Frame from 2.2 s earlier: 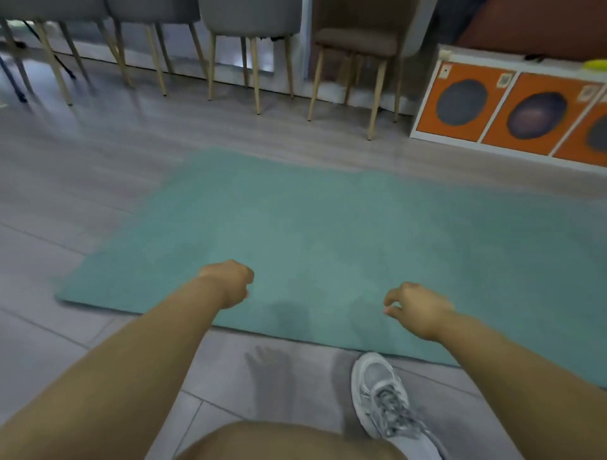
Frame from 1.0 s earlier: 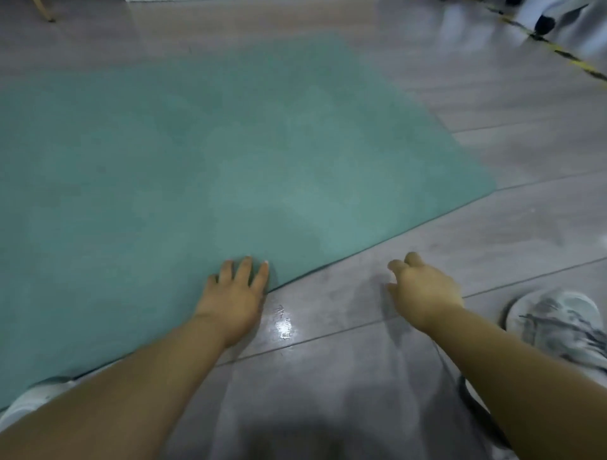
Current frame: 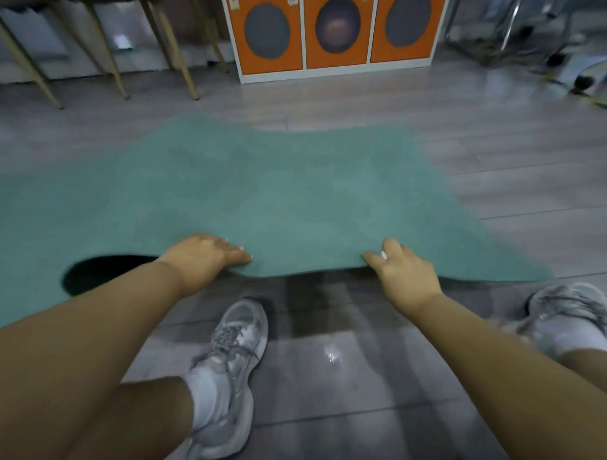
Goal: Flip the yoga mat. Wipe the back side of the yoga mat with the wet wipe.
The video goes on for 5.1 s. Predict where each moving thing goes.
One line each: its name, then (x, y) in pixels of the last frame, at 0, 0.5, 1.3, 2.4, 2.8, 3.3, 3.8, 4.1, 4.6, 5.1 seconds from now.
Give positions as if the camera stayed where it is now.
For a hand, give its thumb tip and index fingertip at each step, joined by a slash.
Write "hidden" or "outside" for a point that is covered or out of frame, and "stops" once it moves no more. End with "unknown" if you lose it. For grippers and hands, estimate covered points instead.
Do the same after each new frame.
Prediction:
green yoga mat: (218, 194) (131, 236) (207, 255) (276, 252) stops
white wet wipe: (383, 255) (349, 303) hidden (410, 260) (349, 246) (389, 254) (402, 268) (377, 279) (377, 298) (366, 333)
left hand: (228, 256)/(258, 248) (134, 345)/(179, 313) (201, 375)/(222, 372) (298, 282)/(294, 265) (295, 282)/(291, 275) (295, 279)/(296, 262) (302, 288)/(299, 268) (302, 288)/(299, 268) (303, 289)/(300, 268) (299, 310)/(300, 287)
right hand: (383, 266)/(373, 257) (348, 318)/(345, 313) (367, 401)/(369, 383) (409, 256)/(415, 261) (351, 249)/(350, 243) (390, 258)/(392, 255) (404, 273)/(404, 270) (379, 281)/(378, 278) (380, 299)/(377, 293) (373, 339)/(373, 335)

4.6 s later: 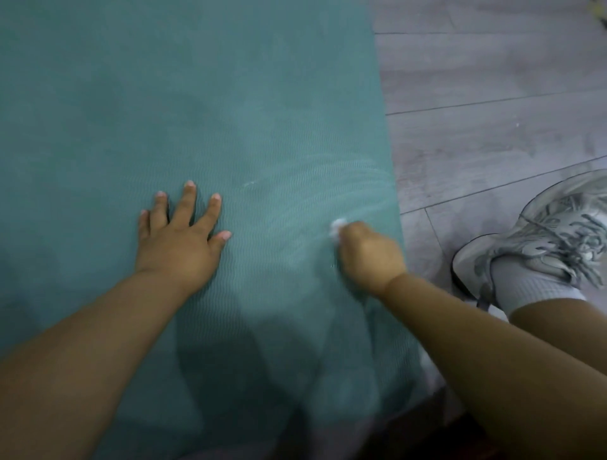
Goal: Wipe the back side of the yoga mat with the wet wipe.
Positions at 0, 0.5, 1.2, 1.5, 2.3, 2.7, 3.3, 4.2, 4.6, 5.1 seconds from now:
white wet wipe: (338, 228) (326, 278) (413, 323) (281, 397) (356, 342) (267, 338) (302, 263) (139, 275) (288, 152) (309, 147)
left hand: (226, 226)/(214, 190) (225, 262)/(220, 222) (221, 353)/(223, 302) (219, 375)/(222, 319) (153, 378)/(137, 316) (146, 366)/(132, 311) (121, 324)/(117, 275) (107, 239)/(98, 199) (93, 214)/(84, 175) (32, 217)/(34, 186)
right hand: (344, 229)/(336, 219) (338, 287)/(335, 278) (418, 327)/(412, 326) (298, 405)/(286, 375) (355, 357)/(357, 340) (280, 349)/(263, 325) (309, 270)/(303, 254) (153, 288)/(149, 274) (294, 166)/(293, 163) (308, 162)/(308, 159)

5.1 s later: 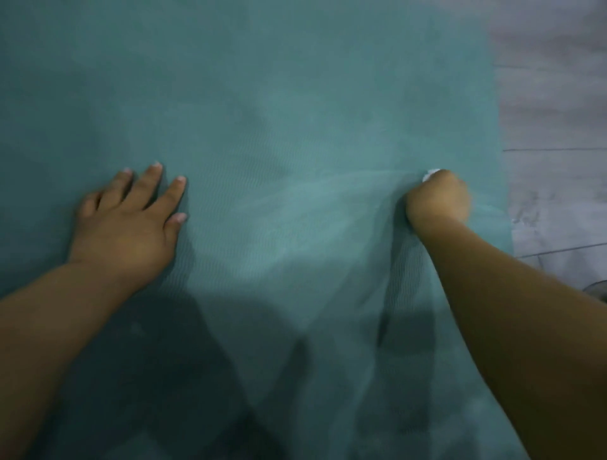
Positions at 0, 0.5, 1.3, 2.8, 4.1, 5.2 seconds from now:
green yoga mat: (228, 166) (228, 166) (228, 166) (228, 166) (228, 166) (79, 91)
white wet wipe: (431, 175) (392, 155) (276, 174) (380, 287) (350, 419) (449, 446)
left hand: (182, 213)/(178, 181) (159, 210)/(147, 181) (138, 214)/(129, 171) (163, 361)/(148, 303) (196, 415)/(197, 338) outside/(179, 407)
right hand: (429, 191)/(423, 186) (388, 170)/(380, 159) (279, 189)/(280, 167) (382, 301)/(370, 276) (345, 449)/(350, 402) outside/(450, 414)

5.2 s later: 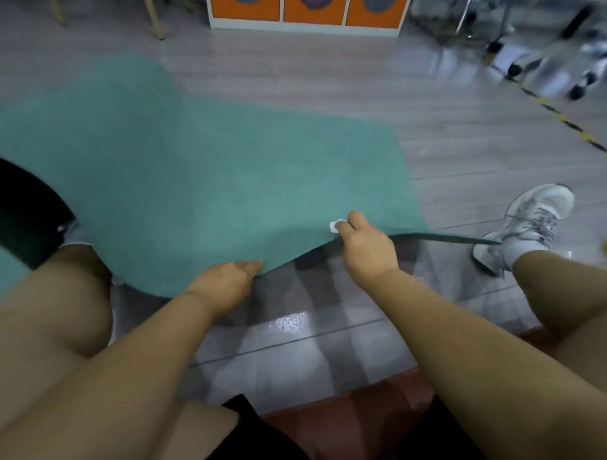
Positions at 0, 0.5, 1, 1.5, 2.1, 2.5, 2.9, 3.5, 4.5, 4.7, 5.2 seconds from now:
green yoga mat: (190, 175) (206, 159) (328, 174) (324, 206) (310, 220) stops
white wet wipe: (338, 226) (510, 107) outside (564, 240) (429, 234) (417, 201) (317, 212) (310, 237) (362, 237) (341, 263) (335, 279)
left hand: (247, 277)/(258, 256) (319, 236)/(352, 201) (448, 238)/(473, 221) (432, 296)/(406, 289) (344, 257)/(331, 242) (332, 236)/(304, 212) (321, 238)/(303, 214) (309, 242)/(290, 214) (317, 261)/(295, 223) (317, 261)/(297, 225) (319, 279)/(302, 233)
right hand: (354, 238)/(339, 221) (535, 136)/(520, 109) outside (547, 238)/(581, 258) (437, 239)/(442, 249) (420, 206)/(417, 211) (323, 218)/(317, 216) (317, 239)/(310, 237) (360, 245)/(357, 241) (349, 267)/(343, 269) (344, 284)/(335, 285)

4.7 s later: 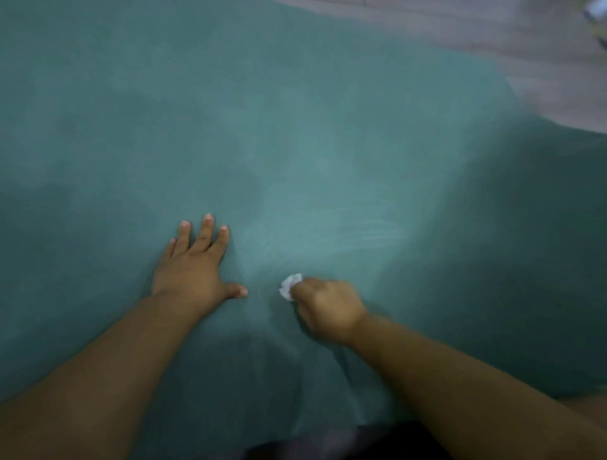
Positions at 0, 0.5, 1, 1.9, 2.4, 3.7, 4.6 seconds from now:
green yoga mat: (266, 185) (266, 185) (266, 185) (266, 185) (266, 185) (149, 151) (286, 183)
white wet wipe: (290, 286) (278, 317) (264, 342) (384, 356) (294, 392) hidden (418, 262)
left hand: (252, 286)/(225, 218) (251, 317)/(232, 235) (236, 366)/(223, 288) (221, 399)/(215, 315) (175, 439)/(204, 358) (294, 412)/(318, 336) (272, 319)/(255, 299)
right hand: (301, 300)/(294, 294) (288, 331)/(277, 322) (265, 364)/(261, 335) (386, 371)/(391, 367) (299, 396)/(303, 386) unknown

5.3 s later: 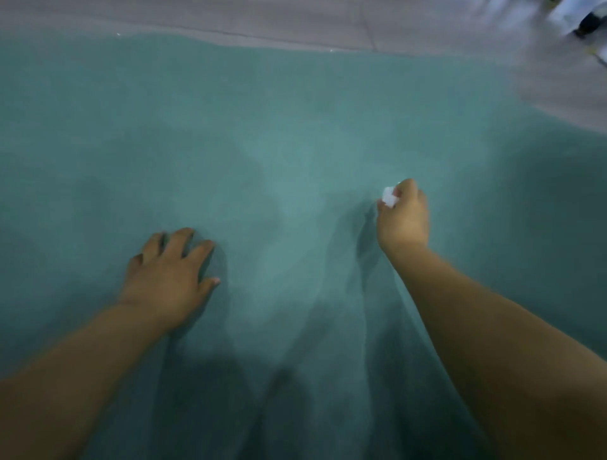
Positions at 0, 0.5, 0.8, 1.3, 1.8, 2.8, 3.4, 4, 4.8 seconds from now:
white wet wipe: (390, 196) (372, 199) (226, 264) (240, 283) (288, 300) (418, 314) (443, 356) (391, 419) outside
left hand: (222, 272)/(211, 237) (217, 278)/(203, 262) (206, 284)/(196, 261) (203, 281)/(199, 243) (216, 320)/(197, 272) (218, 354)/(202, 293) (241, 450)/(214, 345) (243, 446)/(218, 345) (238, 452)/(217, 358)
right hand: (386, 198)/(391, 197) (368, 203)/(375, 197) (235, 268)/(232, 262) (250, 284)/(250, 275) (297, 307)/(296, 298) (428, 329)/(429, 318) (452, 383)/(456, 365) (408, 430)/(409, 412) outside

